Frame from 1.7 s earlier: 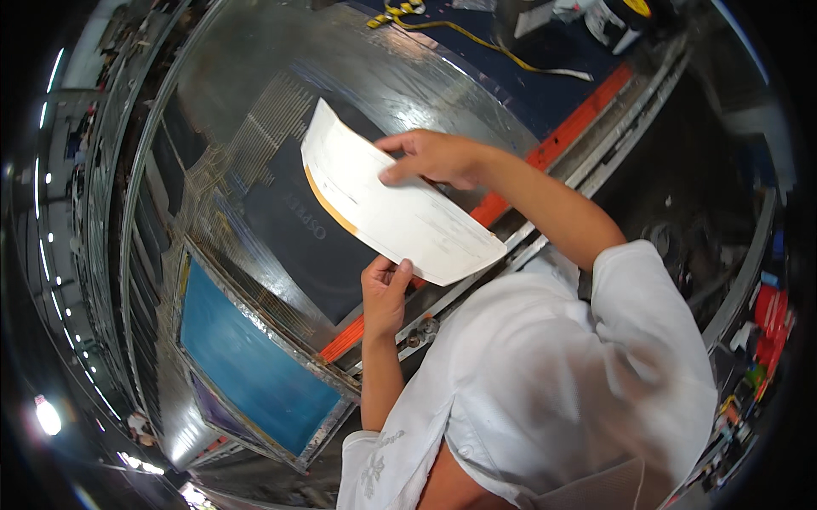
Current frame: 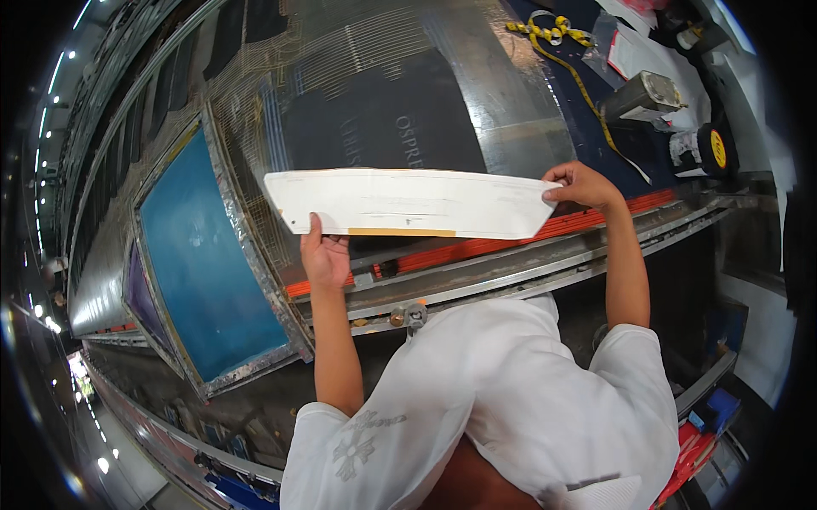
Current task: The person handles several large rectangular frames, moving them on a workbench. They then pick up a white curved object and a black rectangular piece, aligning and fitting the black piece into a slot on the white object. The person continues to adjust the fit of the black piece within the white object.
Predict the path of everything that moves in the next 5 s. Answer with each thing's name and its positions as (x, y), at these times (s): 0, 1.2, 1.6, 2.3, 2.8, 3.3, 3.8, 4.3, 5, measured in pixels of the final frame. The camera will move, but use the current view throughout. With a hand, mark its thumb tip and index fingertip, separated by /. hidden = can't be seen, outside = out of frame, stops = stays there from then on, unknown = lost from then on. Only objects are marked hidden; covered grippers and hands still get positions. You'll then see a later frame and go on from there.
white paper template with flap and yellow tape: (408, 204) (419, 195) (420, 209) (362, 181) (399, 161) (431, 141) (462, 130) (441, 140) (370, 173)
left hand: (307, 217)/(317, 204) (314, 217)/(324, 206) (320, 234)/(328, 224) (286, 152)/(270, 142) (372, 159)/(358, 139) (403, 201)/(396, 184) (407, 222)/(405, 213) (407, 222)/(405, 214) (359, 186)/(352, 180)
right hand: (544, 195)/(541, 194) (553, 157)/(546, 159) (551, 162)/(547, 159) (449, 243)/(448, 239) (442, 245)/(443, 243) (464, 225)/(464, 222) (511, 200)/(507, 198) (494, 217)/(491, 215) (414, 259)/(419, 254)

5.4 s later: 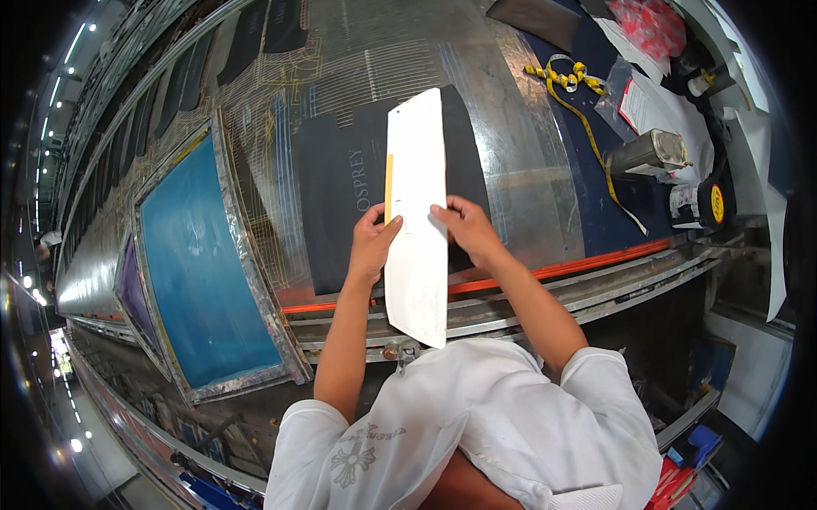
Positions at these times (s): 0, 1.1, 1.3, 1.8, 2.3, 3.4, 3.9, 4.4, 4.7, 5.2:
white paper template with flap and yellow tape: (417, 207) (451, 196) (433, 189) (435, 194) (431, 187) stops
left hand: (402, 217)/(397, 206) (437, 205)/(416, 176) (417, 205)/(403, 181) (421, 208)/(402, 185) (420, 204)/(409, 180) (422, 209)/(408, 181) (424, 207)/(410, 178) (432, 238)/(417, 205) (460, 315)/(464, 268) (461, 322)/(467, 264)
right hand: (433, 208)/(431, 210) (452, 169)/(454, 159) (431, 164)/(440, 148) (424, 174)/(442, 134) (429, 174)/(443, 159) (423, 174)/(428, 151) stops

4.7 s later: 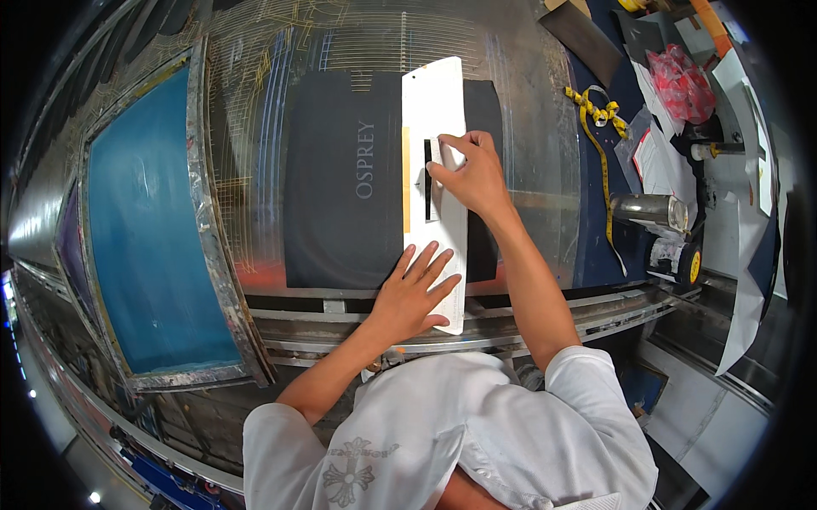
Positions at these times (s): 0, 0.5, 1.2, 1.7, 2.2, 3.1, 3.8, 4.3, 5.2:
white paper template with flap and yellow tape: (433, 185) (433, 182) (445, 173) (443, 170) (436, 170) (432, 178) (437, 188) stops
left hand: (443, 325)/(458, 279) (442, 332)/(461, 275) (450, 319)/(469, 265) (445, 304)/(467, 258) (437, 291)/(471, 266) (442, 305)/(473, 266) (435, 271)/(422, 229) (423, 225)/(410, 168) (419, 251)/(414, 164)
right hand: (434, 169)/(444, 142) (435, 166)/(444, 138) (445, 156)/(455, 129) (441, 152)/(452, 125) (437, 156)/(447, 130) (434, 162)/(442, 133) (438, 176)/(446, 146) stops

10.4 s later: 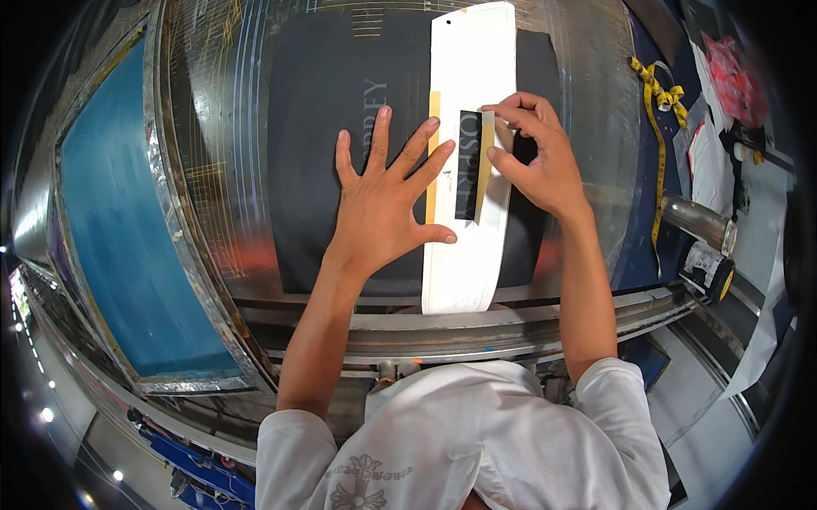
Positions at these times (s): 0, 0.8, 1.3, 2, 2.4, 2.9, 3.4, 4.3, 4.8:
right hand: (496, 155)/(489, 112) (495, 162)/(489, 119) (495, 161)/(490, 118) (475, 160)/(487, 118) (457, 158)/(481, 119) (460, 155)/(481, 116) (495, 156)/(491, 115) (495, 160)/(490, 116) (491, 161)/(492, 118)

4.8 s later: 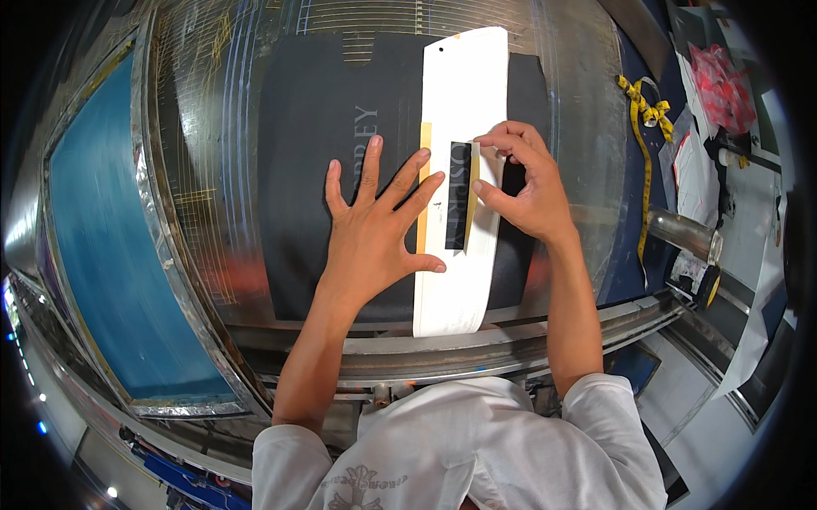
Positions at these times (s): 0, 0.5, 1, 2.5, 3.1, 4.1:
left hand: (438, 277)/(440, 181) (438, 279)/(433, 182) (437, 276)/(428, 180) (437, 276)/(427, 180) (436, 276)/(428, 172) (427, 276)/(428, 162)

